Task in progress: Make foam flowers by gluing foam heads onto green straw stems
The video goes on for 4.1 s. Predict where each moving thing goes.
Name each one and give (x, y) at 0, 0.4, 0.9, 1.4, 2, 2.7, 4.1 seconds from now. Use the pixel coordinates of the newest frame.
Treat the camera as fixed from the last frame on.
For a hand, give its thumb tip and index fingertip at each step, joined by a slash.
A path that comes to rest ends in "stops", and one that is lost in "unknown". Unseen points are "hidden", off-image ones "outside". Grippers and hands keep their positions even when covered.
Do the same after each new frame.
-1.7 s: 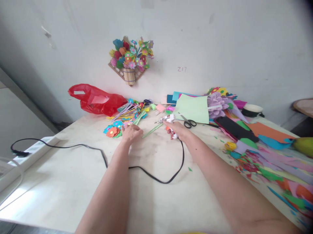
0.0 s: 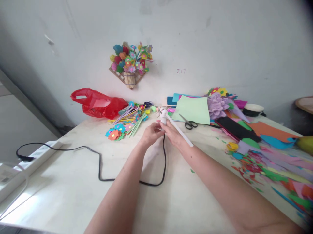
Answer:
white hot glue gun: (163, 116) (151, 118) (98, 128) (96, 135) stops
left hand: (164, 132)/(163, 127) (149, 128)/(150, 127) (98, 139)/(96, 140) (95, 141)/(93, 140) (142, 130)/(143, 126) (149, 132)/(147, 127) (151, 134)/(149, 127)
right hand: (160, 122)/(157, 120) (149, 124)/(146, 120) (130, 142)/(127, 141) (132, 143)/(130, 142) (156, 135)/(148, 133) (156, 134)/(152, 135) (160, 133)/(155, 132)

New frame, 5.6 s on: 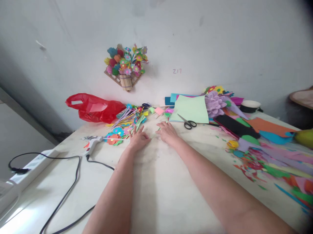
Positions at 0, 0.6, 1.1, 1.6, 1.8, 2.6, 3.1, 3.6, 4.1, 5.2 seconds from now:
light green foam-wrapped stem: hidden (155, 128) (158, 120) (158, 120) (158, 121) (151, 133) (151, 133) (153, 134) (154, 135) (156, 136)
left hand: (150, 140)/(148, 140) (148, 137)/(146, 137) (157, 131)/(151, 129) (159, 134)/(156, 138) (160, 135)/(157, 139) (150, 129)/(149, 134) (148, 128)/(147, 132) stops
right hand: (160, 133)/(156, 133) (158, 128)/(159, 132) (155, 126)/(157, 129) (156, 125)/(156, 128) (155, 126)/(156, 130) (149, 133)/(151, 137) (150, 134)/(152, 137) (149, 134)/(152, 136) stops

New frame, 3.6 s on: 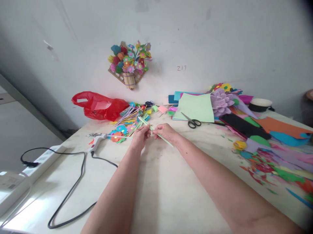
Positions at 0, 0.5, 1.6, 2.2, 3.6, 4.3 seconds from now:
left hand: (150, 125)/(150, 129) (149, 125)/(149, 129) (151, 125)/(149, 131) (143, 122)/(145, 125) (136, 122)/(139, 125) (141, 122)/(140, 129)

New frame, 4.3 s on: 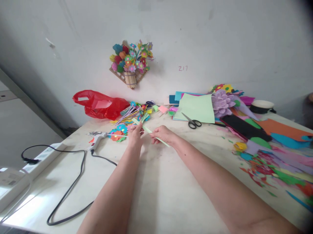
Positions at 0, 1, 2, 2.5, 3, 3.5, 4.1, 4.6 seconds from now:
light green foam-wrapped stem: (151, 133) (140, 125) (144, 122) (150, 121) (160, 124) (159, 122) (157, 120) (158, 119)
black-handled scissors: (192, 122) (192, 122) (192, 122) (192, 122) (191, 121) (183, 120) (169, 126) (167, 126)
left hand: (142, 122)/(140, 128) (142, 122)/(141, 127) (148, 123)/(148, 125) (153, 125)/(153, 126) (161, 127)/(161, 130) (161, 125)/(160, 127) (160, 124)/(159, 126) (160, 124)/(160, 124)
right hand: (150, 135)/(152, 138) (151, 134)/(153, 138) (152, 135)/(156, 139) (165, 128)/(169, 131) (193, 123)/(193, 123) (185, 125)/(183, 121) (164, 129)/(166, 125) (164, 131)/(164, 126)

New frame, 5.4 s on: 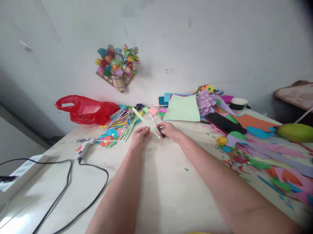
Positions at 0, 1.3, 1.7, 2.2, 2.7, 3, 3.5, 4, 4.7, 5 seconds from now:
light green foam-wrapped stem: (146, 123) (140, 121) stops
left hand: (149, 129)/(148, 128) (144, 126)/(141, 125) stops
right hand: (157, 133)/(157, 128) (154, 134)/(155, 137) stops

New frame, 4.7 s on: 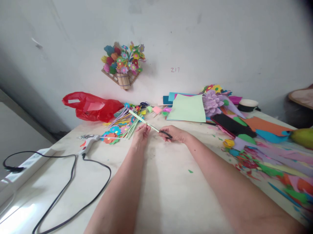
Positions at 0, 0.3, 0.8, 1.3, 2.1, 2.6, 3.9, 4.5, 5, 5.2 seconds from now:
light green foam-wrapped stem: (144, 122) (144, 121) (145, 122) (148, 123) (148, 123) (148, 123) (149, 123) (150, 124) stops

